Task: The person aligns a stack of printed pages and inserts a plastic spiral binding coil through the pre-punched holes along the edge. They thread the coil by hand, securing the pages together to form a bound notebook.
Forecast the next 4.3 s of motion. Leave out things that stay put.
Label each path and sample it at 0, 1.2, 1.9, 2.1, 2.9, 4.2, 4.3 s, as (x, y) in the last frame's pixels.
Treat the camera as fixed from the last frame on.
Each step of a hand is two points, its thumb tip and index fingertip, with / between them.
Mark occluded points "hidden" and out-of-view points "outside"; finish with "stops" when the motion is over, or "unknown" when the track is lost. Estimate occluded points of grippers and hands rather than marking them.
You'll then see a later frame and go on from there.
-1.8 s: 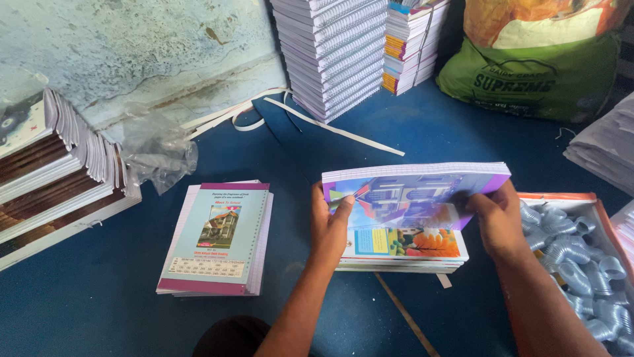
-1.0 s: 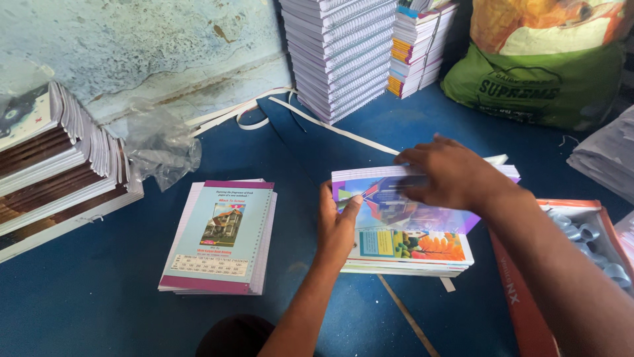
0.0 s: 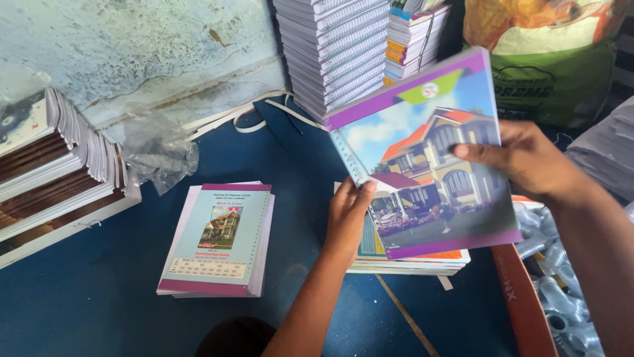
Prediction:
punched page stack with purple house cover: (428, 157) (428, 188) (433, 184) (431, 182) (414, 181) (415, 231) (415, 232)
left hand: (372, 185)/(376, 178) (368, 203)/(362, 185) (377, 199)/(364, 182) (377, 199)/(365, 183) (385, 214)/(373, 205) (412, 264)/(400, 264) (412, 264)/(400, 265)
right hand: (461, 152)/(452, 145) (444, 202)/(453, 184) (447, 198)/(458, 174) (444, 198)/(453, 178) (431, 169)/(434, 156) (400, 211)/(385, 178) (400, 212)/(384, 177)

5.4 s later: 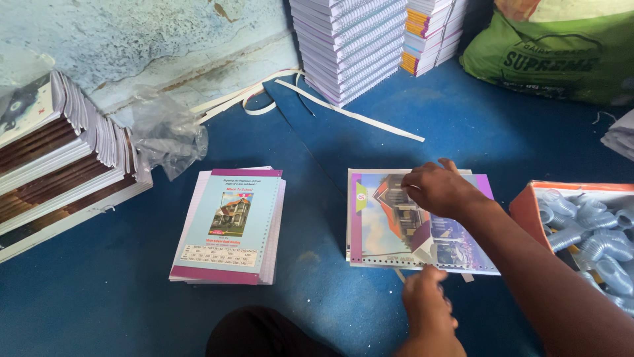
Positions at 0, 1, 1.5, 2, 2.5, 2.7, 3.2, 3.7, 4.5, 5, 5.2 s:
clear plastic spiral binding coil: hidden (562, 244) (560, 237) (547, 224) (450, 254) (443, 253) (450, 255) (449, 255) (433, 258) (417, 227) (410, 223)
left hand: (442, 272)/(440, 277) (457, 239)/(462, 242) (475, 244)/(477, 248) (453, 236)/(461, 238) (459, 258)/(458, 245) (457, 264)/(454, 246) (444, 260)/(442, 245) (420, 252)/(434, 254) (403, 238)/(408, 237) (340, 217)/(344, 219) (326, 214)/(332, 216)
right hand: (408, 190)/(405, 188) (578, 238)/(583, 232) (568, 231)/(574, 233) (582, 222)/(563, 222) (471, 270)/(462, 258) (468, 271)/(457, 264) (499, 247)/(487, 251) (481, 245)/(481, 256) (515, 231)/(519, 242) (556, 226)/(571, 239) (572, 223)/(582, 234)

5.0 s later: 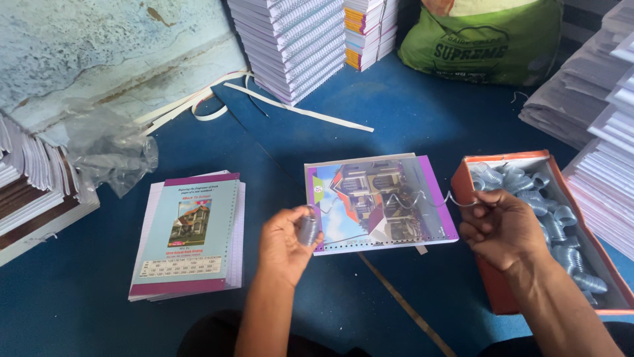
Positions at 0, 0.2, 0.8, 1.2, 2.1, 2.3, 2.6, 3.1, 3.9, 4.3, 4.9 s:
clear plastic spiral binding coil: (367, 208) (360, 206) (372, 210) (388, 234) (391, 241) (392, 235) (406, 230) (405, 238) (388, 201) (388, 192) (403, 209)
left hand: (296, 208)/(300, 210) (282, 207)/(288, 209) (298, 208)/(302, 209) (379, 223)/(387, 225) (392, 239)/(395, 228) (395, 242)/(396, 227) (392, 239)/(384, 218) (381, 253)/(387, 253) (302, 202)/(307, 209) (276, 201)/(280, 211) (330, 212)/(332, 210)
right hand: (480, 192)/(492, 202) (492, 188)/(499, 196) (493, 188)/(496, 194) (433, 208)/(428, 210) (405, 244)/(400, 226) (404, 243)/(400, 234) (433, 222)/(423, 222) (444, 205)/(439, 209) (490, 183)/(480, 187) (516, 179)/(515, 184) (483, 185)/(475, 194)

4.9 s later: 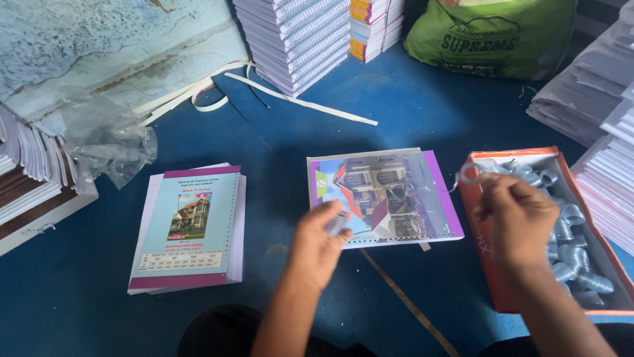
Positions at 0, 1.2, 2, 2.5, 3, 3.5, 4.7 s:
clear plastic spiral binding coil: (406, 203) (391, 228) (410, 217) (407, 221) (404, 219) (410, 200) (400, 211)
left hand: (331, 205)/(334, 203) (388, 218)/(398, 217) (393, 231)/(384, 221) (378, 229)/(381, 226) (370, 213)/(377, 219) (313, 193)/(317, 198) (383, 216)/(389, 225)
right hand: (489, 179)/(480, 189) (404, 234)/(401, 217) (438, 210)/(436, 209) (446, 201)/(444, 204) (442, 207)/(438, 209) (504, 176)/(495, 181) (425, 210)/(424, 203)

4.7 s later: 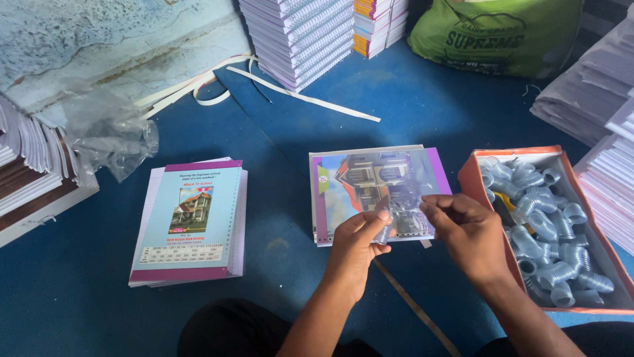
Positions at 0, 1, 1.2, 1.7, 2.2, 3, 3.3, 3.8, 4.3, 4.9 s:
clear plastic spiral binding coil: (401, 209) (400, 210) (399, 210) (402, 210) (415, 200) (369, 178) (357, 181) (352, 199) (374, 192) (380, 224)
left hand: (385, 214)/(391, 224) (396, 228)/(399, 227) (396, 227)/(378, 213) (397, 227)/(398, 223) (366, 214)/(371, 216) (217, 189)/(221, 182) (181, 199)/(190, 195) (148, 221)/(156, 220) (277, 200)/(282, 191) (359, 210)/(367, 210)
right hand: (427, 209)/(426, 202) (404, 234)/(401, 224) (410, 229)/(411, 222) (421, 219)/(418, 218) (470, 192)/(459, 198) (515, 170)/(510, 178) (523, 170)/(524, 179) (535, 171)/(539, 177) (464, 189)/(452, 193) (398, 229)/(394, 225)

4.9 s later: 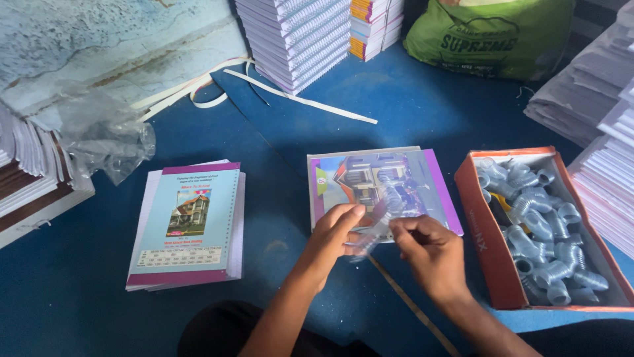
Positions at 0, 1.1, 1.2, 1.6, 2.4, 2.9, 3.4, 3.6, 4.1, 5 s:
clear plastic spiral binding coil: (378, 224) (326, 246) (319, 251) (306, 254) (301, 247) (295, 248) (300, 241) (304, 238) (306, 238) (298, 246)
left hand: (358, 210)/(365, 210) (303, 258)/(311, 229) (296, 271)/(304, 239) (304, 267)/(315, 245) (308, 257)/(312, 239) (304, 259)/(312, 246) (304, 240)/(310, 232) (304, 237)/(309, 228) (301, 237)/(307, 225) (309, 252)/(313, 238)
right hand: (396, 230)/(393, 225) (364, 248)/(370, 236) (354, 254)/(357, 244) (322, 256)/(325, 245) (319, 258)/(312, 259) (311, 260)/(310, 244) (308, 248)/(316, 250) (313, 237)/(323, 257) (314, 233)/(322, 253) (312, 252)/(308, 256)

